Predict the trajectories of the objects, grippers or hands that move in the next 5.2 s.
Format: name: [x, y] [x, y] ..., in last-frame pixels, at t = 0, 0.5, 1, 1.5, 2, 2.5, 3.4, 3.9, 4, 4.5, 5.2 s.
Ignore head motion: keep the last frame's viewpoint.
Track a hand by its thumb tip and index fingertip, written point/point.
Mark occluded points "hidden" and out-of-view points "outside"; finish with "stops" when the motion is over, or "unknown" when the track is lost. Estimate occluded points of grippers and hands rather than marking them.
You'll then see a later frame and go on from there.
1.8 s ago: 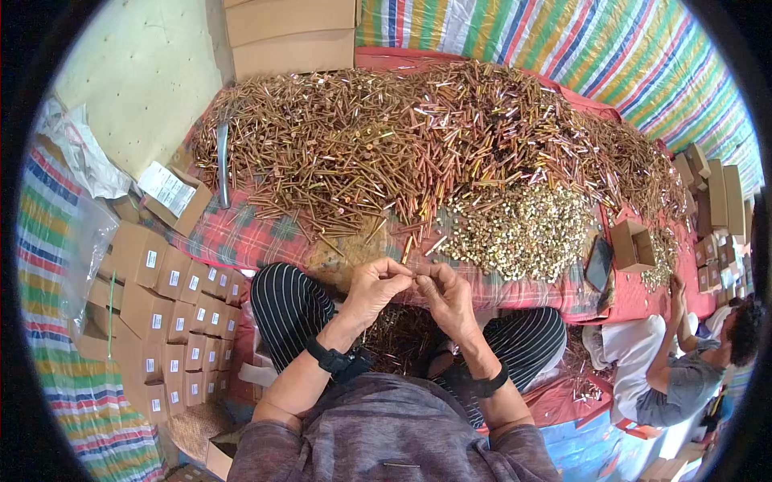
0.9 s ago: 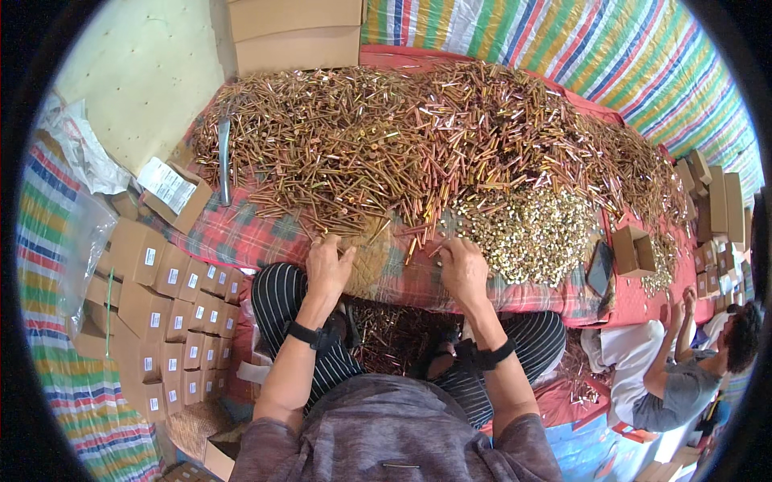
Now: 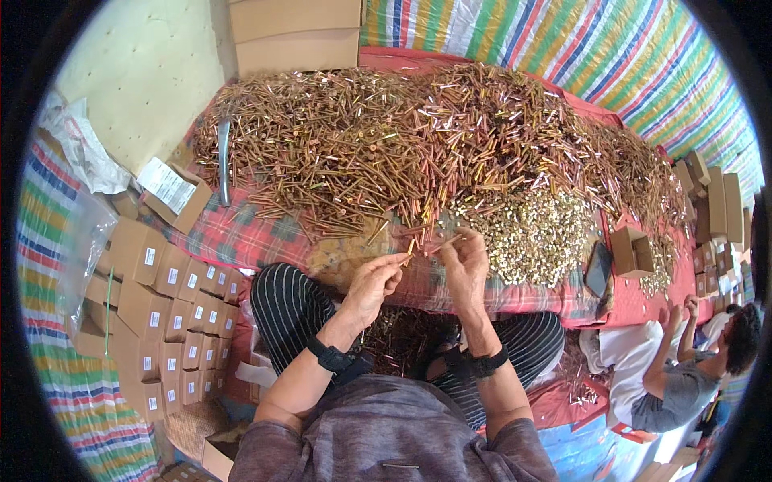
brass-coloured bolt: [403, 260] [404, 270] [415, 270] [404, 274] [402, 267] [411, 270] [415, 280] hidden hidden hidden hidden
copper-coloured metal sleeve: [446, 243] [428, 262] [433, 263] hidden hidden hidden hidden hidden hidden hidden hidden
brass-coloured bolt: hidden hidden hidden hidden hidden hidden hidden hidden hidden [385, 243] [408, 260]
copper-coloured metal sleeve: hidden hidden hidden hidden hidden hidden hidden hidden hidden [426, 244] [427, 261]
left hand: [399, 268]/[406, 260] [406, 271]/[410, 267] [412, 279]/[419, 265] [401, 275]/[408, 271] [398, 267]/[400, 266] [406, 270]/[406, 270] [412, 279]/[408, 281] [393, 252]/[392, 249] [384, 235]/[383, 231] [384, 242]/[379, 233] [406, 260]/[407, 257]
right hand: [448, 243]/[456, 230] [429, 264]/[437, 249] [436, 264]/[445, 250] [440, 259]/[441, 256] [431, 258]/[426, 254] [427, 270]/[422, 265] [421, 276]/[427, 277] [417, 241]/[424, 244] [418, 232]/[420, 231] [433, 249]/[440, 242] [436, 270]/[432, 257]

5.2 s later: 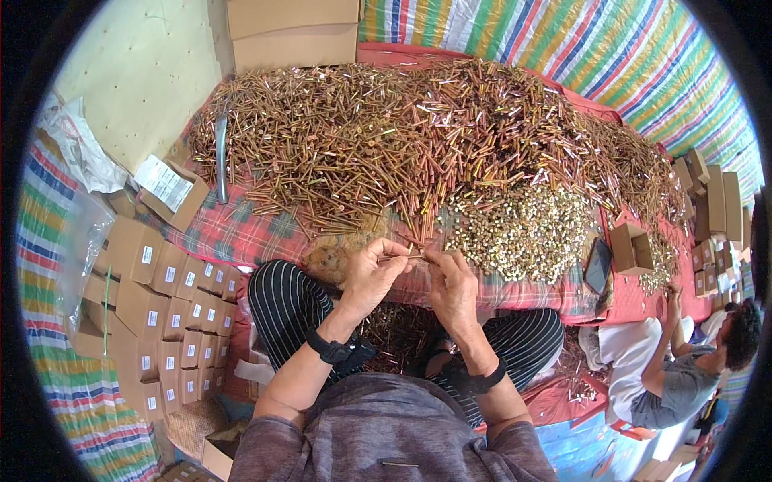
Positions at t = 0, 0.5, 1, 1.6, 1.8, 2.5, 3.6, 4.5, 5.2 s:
brass-coloured bolt: [407, 257] [409, 258] [413, 266] [402, 260] [401, 260] [410, 258] [424, 307] hidden hidden
left hand: [405, 257]/[406, 254] [406, 260]/[408, 256] [408, 266]/[411, 261] [398, 260]/[401, 257] [397, 261]/[399, 258] [406, 263]/[408, 263] [417, 295]/[419, 289] [396, 246]/[392, 249] [410, 264]/[405, 261]
right hand: [435, 266]/[431, 254] [448, 262]/[448, 254] [442, 260]/[452, 248] [445, 218]/[447, 216] [443, 220]/[446, 216] [429, 255]/[429, 250] [421, 267]/[427, 276] [432, 261]/[436, 247] [441, 258]/[451, 248]

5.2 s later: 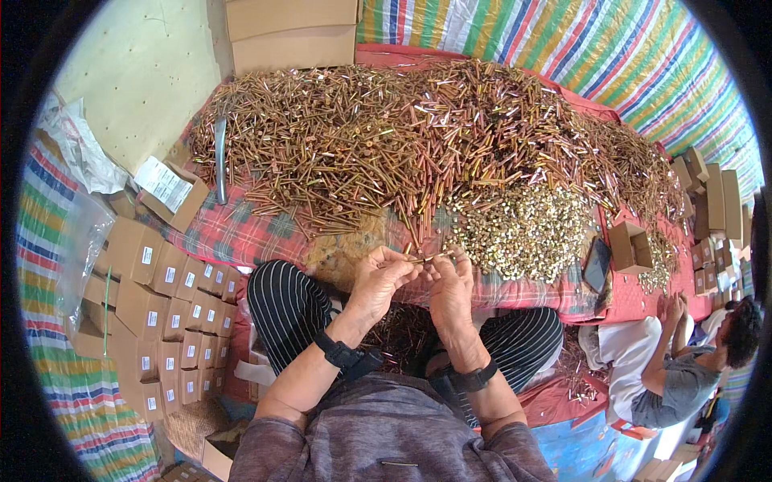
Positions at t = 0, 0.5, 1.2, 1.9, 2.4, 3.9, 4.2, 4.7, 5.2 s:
brass-coloured sleeve anchor bolt: [421, 260] [415, 255] [404, 257] [415, 272] [416, 275] hidden hidden hidden hidden
brass-coloured sleeve anchor bolt: hidden hidden hidden hidden hidden [401, 244] [405, 253] [399, 264] [403, 259]
left hand: [408, 264]/[404, 260] [409, 259]/[414, 258] [398, 259]/[398, 259] [410, 275]/[410, 274] [413, 276]/[413, 275] [380, 250]/[386, 246] [390, 256]/[395, 248] [387, 260]/[396, 259] [394, 260]/[397, 259]
right hand: [439, 257]/[449, 248] [427, 256]/[426, 256] [422, 252]/[422, 251] [418, 269]/[417, 271] [419, 262]/[419, 283] [412, 256]/[414, 246] [420, 264]/[418, 252] [422, 270]/[414, 257] [456, 221]/[458, 220]

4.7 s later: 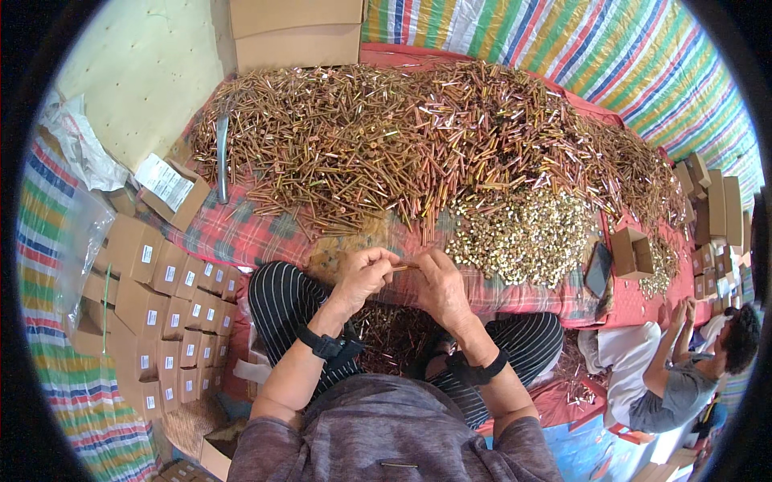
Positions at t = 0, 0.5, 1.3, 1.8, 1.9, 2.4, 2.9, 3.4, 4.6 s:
brass-coloured sleeve anchor bolt: hidden hidden hidden hidden hidden hidden hidden [396, 242] [426, 260]
left hand: [390, 263]/[399, 262] [397, 263]/[400, 262] [392, 267]/[393, 267] [402, 276]/[399, 273] [404, 278]/[401, 272] [371, 243]/[370, 239] [387, 250]/[393, 236] [395, 250]/[400, 245] [414, 269]/[419, 258]
right hand: [424, 274]/[417, 261] [459, 224]/[461, 223] [411, 273]/[408, 266] [412, 273]/[418, 279] [411, 272]/[416, 282] [412, 237]/[421, 238] [400, 250]/[404, 243] [433, 242]/[440, 235] [436, 260]/[444, 248]

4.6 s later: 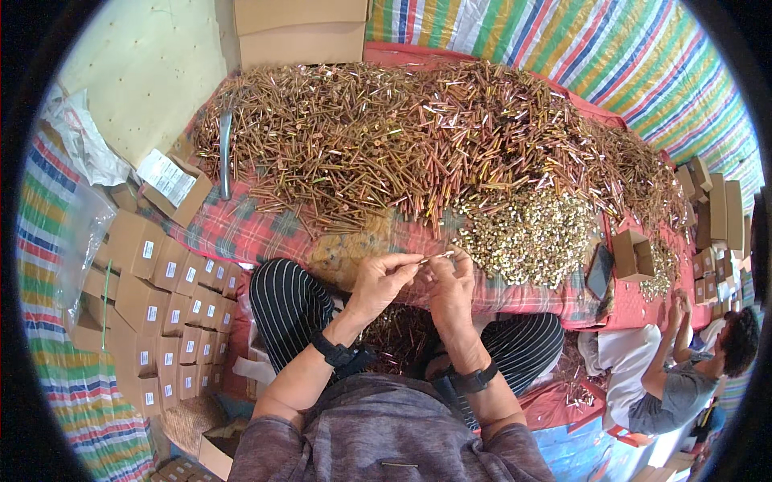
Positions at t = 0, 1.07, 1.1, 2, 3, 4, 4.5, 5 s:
brass-coloured sleeve anchor bolt: [428, 259] [410, 266] [411, 266] [417, 274] hidden hidden hidden hidden
brass-coloured sleeve anchor bolt: hidden hidden hidden hidden hidden [427, 249] [427, 261] [412, 273]
left hand: [417, 267]/[422, 257] [401, 263]/[402, 264] [402, 264]/[402, 265] [408, 274]/[404, 277] [349, 239]/[349, 230] [407, 266]/[415, 253] [409, 269]/[418, 262] [409, 270]/[414, 270]
right hand: [439, 259]/[447, 247] [425, 264]/[422, 259] [424, 265]/[421, 260] [418, 269]/[424, 275] [432, 235]/[441, 224] [433, 245]/[446, 228] [433, 257]/[438, 246] [440, 263]/[444, 259]

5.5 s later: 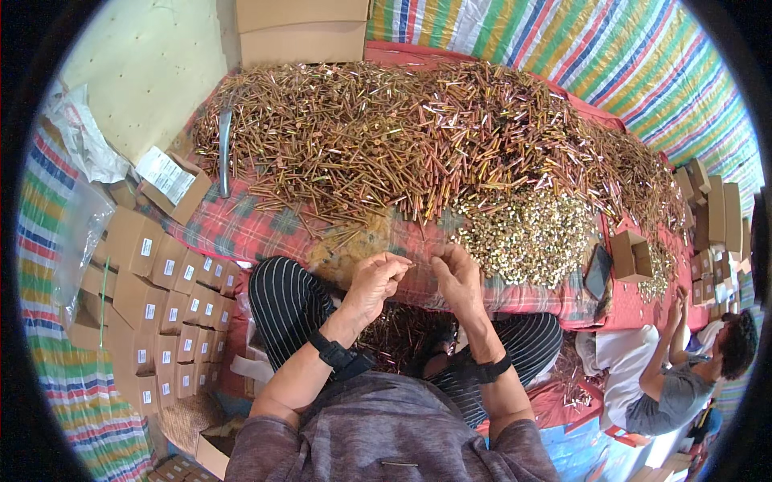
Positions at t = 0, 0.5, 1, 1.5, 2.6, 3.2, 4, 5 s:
brass-coloured sleeve anchor bolt: [410, 266] [414, 273] [422, 273] [423, 272] [434, 274] hidden hidden hidden
left hand: [404, 267]/[407, 263] [407, 270]/[406, 271] [412, 273]/[414, 272] [413, 274]/[414, 272] [428, 277]/[428, 279] [439, 291]/[436, 294] [356, 244]/[351, 237] [405, 259]/[411, 252]
right hand: [438, 259]/[439, 254] [422, 275]/[421, 268] [429, 280]/[429, 266] [436, 276]/[436, 265] [441, 271]/[446, 282] [448, 266]/[449, 289] [424, 232]/[432, 224] [433, 269]/[426, 253]

